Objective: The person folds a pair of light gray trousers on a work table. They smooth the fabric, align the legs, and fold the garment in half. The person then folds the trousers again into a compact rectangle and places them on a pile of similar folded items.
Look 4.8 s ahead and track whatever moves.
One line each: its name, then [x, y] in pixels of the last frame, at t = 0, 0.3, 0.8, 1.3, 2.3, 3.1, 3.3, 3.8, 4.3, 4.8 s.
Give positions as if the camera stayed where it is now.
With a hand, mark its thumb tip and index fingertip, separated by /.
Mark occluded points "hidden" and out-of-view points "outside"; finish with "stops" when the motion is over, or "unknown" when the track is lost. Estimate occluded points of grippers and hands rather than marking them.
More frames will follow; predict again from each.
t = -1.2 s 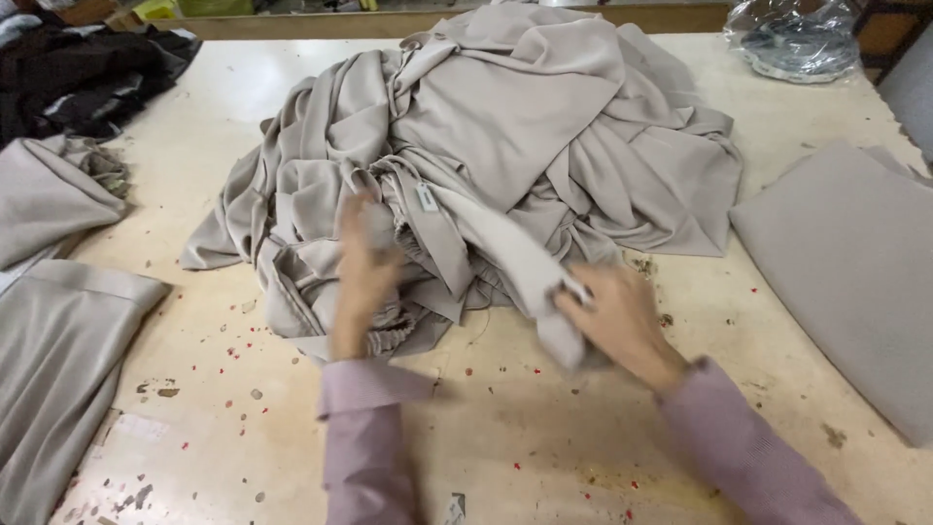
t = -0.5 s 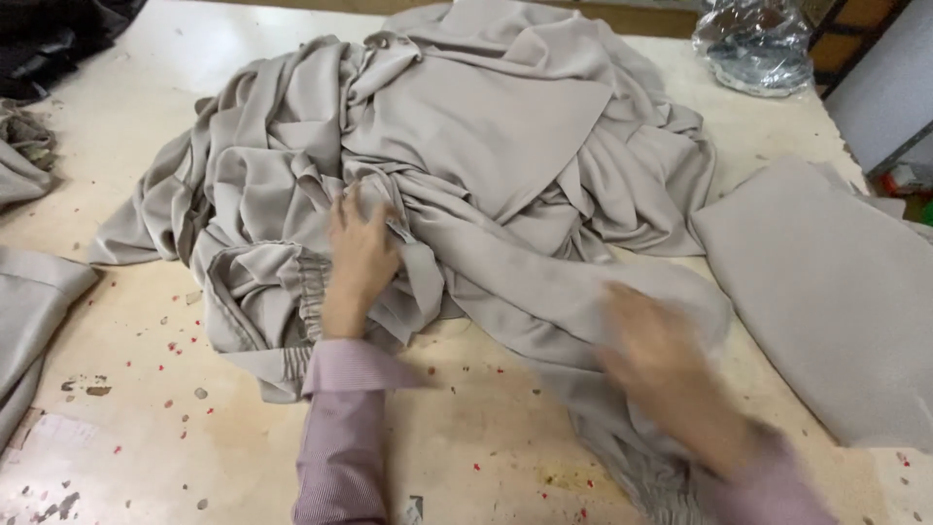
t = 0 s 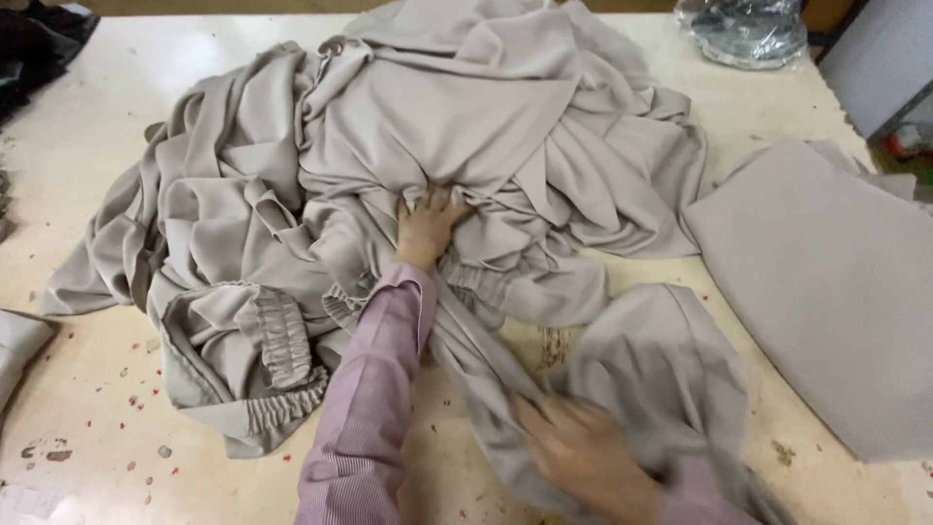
light gray trousers: [598, 376] [641, 436] [572, 407] [536, 323] [582, 366] [549, 386] [542, 384] [565, 375] [574, 381] [557, 381]
left hand: [450, 217]/[466, 200] [483, 248]/[494, 232] [494, 387]/[510, 352] [408, 315]/[406, 305] [361, 318]/[351, 329] [443, 509]/[435, 483] outside [307, 346]/[321, 320] [377, 421]/[377, 382] [251, 427]/[238, 409]
right hand: [533, 442]/[516, 408] outside/[761, 486] [754, 516]/[738, 439] [769, 217]/[807, 214] unknown

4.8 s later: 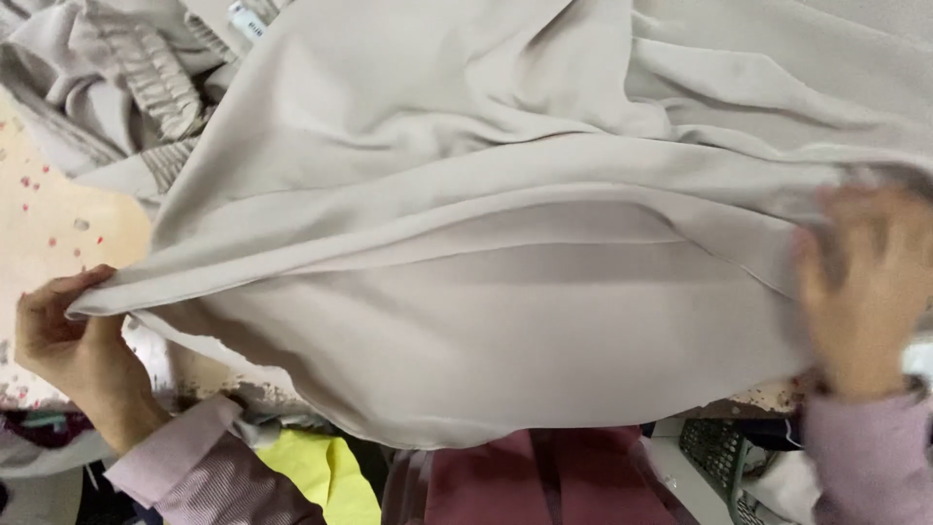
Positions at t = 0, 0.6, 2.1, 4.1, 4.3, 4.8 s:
light gray trousers: [518, 204] [497, 211] [504, 173] [529, 217] [517, 218] [520, 220]
left hand: [126, 302]/[89, 286] [59, 317]/[39, 307] [166, 311]/[188, 317] [211, 327]/[225, 335] [231, 302]/[229, 285] [407, 298]/[401, 287]
right hand: [780, 242]/[809, 203] [654, 394]/[644, 341] [599, 237]/[583, 218] [806, 303]/[782, 282] [767, 297]/[742, 248] [492, 286]/[495, 276]

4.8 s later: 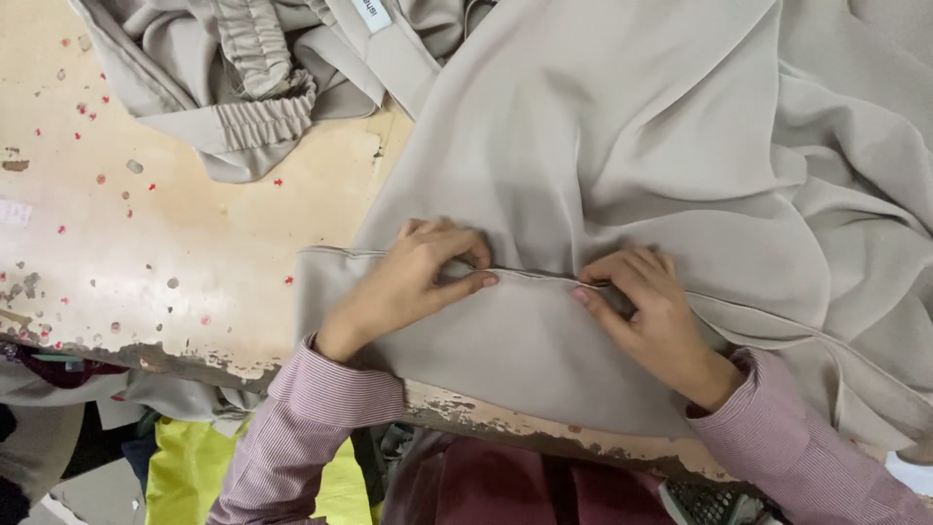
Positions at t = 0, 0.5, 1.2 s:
left hand: [493, 285]/[488, 273] [415, 270]/[412, 281] [382, 370]/[399, 355]
right hand: [577, 289]/[581, 279] [693, 305]/[695, 305] [802, 366]/[791, 365]

